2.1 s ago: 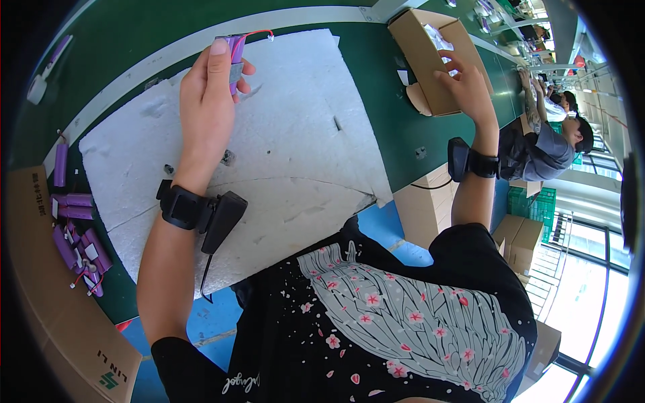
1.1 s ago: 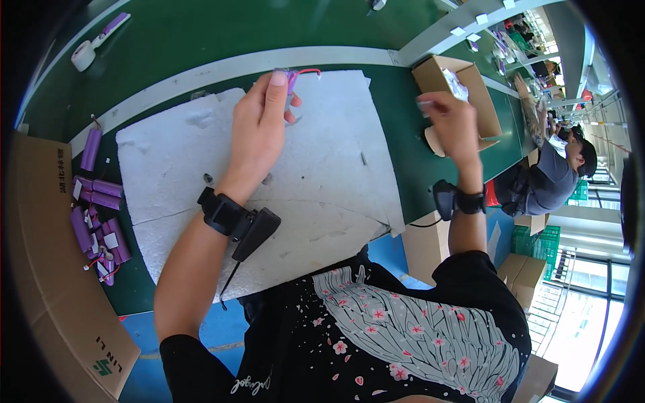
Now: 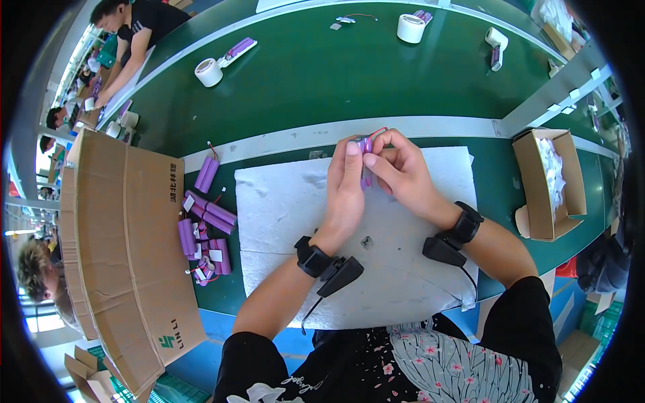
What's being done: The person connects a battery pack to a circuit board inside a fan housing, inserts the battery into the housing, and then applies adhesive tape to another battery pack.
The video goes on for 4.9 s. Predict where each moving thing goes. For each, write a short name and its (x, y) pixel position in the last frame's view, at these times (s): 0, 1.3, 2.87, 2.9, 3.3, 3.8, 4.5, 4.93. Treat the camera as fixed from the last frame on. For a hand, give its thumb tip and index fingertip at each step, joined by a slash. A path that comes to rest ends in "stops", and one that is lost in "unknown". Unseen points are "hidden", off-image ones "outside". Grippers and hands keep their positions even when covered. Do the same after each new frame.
purple battery pack with red wire and gray tape: (365, 161) (366, 166) (384, 145) stops
left hand: (348, 143)/(368, 140) (337, 142)/(380, 144) (372, 160)/(373, 132) (372, 159)/(374, 132) (374, 160)/(376, 131) (378, 161)/(378, 131) (378, 165)/(377, 128) (373, 166)/(377, 132)
right hand: (369, 157)/(379, 155) (367, 168)/(361, 175) (395, 134)/(378, 144) (396, 134)/(380, 143) (397, 140)/(383, 141) (400, 138)/(386, 140) (403, 135)/(387, 135) (397, 138)/(383, 139)

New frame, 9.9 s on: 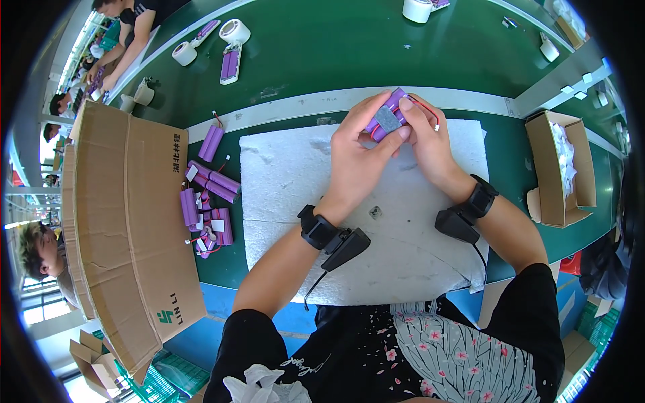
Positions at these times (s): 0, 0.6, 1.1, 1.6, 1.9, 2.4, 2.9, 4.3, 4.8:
purple battery pack with red wire and gray tape: (389, 115) (383, 115) (378, 113) (378, 117) (377, 118) (374, 119) stops
left hand: (402, 134)/(390, 94) (395, 129)/(381, 92) (390, 126)/(375, 90) (393, 127)/(374, 89) (394, 129)/(379, 91) (388, 125)/(376, 90) (388, 125)/(376, 93) (390, 120)/(373, 91) (393, 122)/(376, 93)
right hand: (403, 99)/(386, 109) (400, 105)/(378, 104) (396, 108)/(374, 107) (399, 109)/(376, 113) (398, 111)/(375, 111) (391, 114)/(371, 111) (389, 118)/(371, 111) (370, 152)/(368, 164) (369, 154)/(368, 165)

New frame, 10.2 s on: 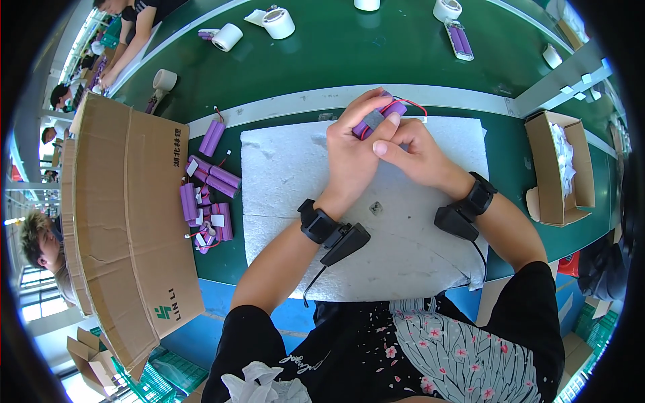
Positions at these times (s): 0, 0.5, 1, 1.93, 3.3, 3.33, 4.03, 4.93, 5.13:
left hand: (395, 118)/(388, 99) (402, 117)/(381, 84) (401, 119)/(380, 85) (403, 122)/(389, 94) (404, 123)/(386, 85) (404, 124)/(387, 85) (401, 121)/(390, 93) (401, 123)/(392, 94) (405, 126)/(386, 87)
right hand: (374, 148)/(387, 162) (375, 150)/(374, 152) (377, 146)/(378, 151) (382, 136)/(396, 158) (385, 131)/(383, 145) (385, 131)/(383, 145) (385, 129)/(383, 155) (384, 132)/(385, 156) (386, 128)/(387, 147)

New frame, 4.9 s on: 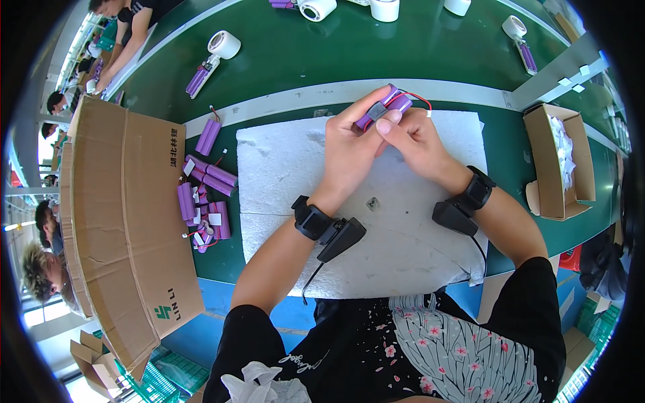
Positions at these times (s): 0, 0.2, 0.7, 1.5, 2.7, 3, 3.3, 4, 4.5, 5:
purple battery pack with red wire and gray tape: (382, 108) (383, 106) (383, 108) (377, 110) (373, 109) (371, 109) (372, 109) (372, 109) (344, 102) (355, 97)
left hand: (397, 117)/(387, 88) (401, 120)/(381, 81) (403, 120)/(389, 84) (393, 116)/(384, 88) (392, 113)/(383, 89) (390, 113)/(382, 90) (390, 113)/(382, 90) (389, 111)/(382, 91) (345, 91)/(341, 77) (371, 98)/(358, 76)
right hand: (380, 126)/(382, 151) (381, 122)/(383, 141) (381, 123)/(382, 145) (378, 129)/(380, 151) (374, 135)/(379, 160) (373, 133)/(378, 159) (373, 133)/(378, 157) (372, 134)/(377, 158) (412, 86)/(405, 114) (470, 18)/(483, 5)

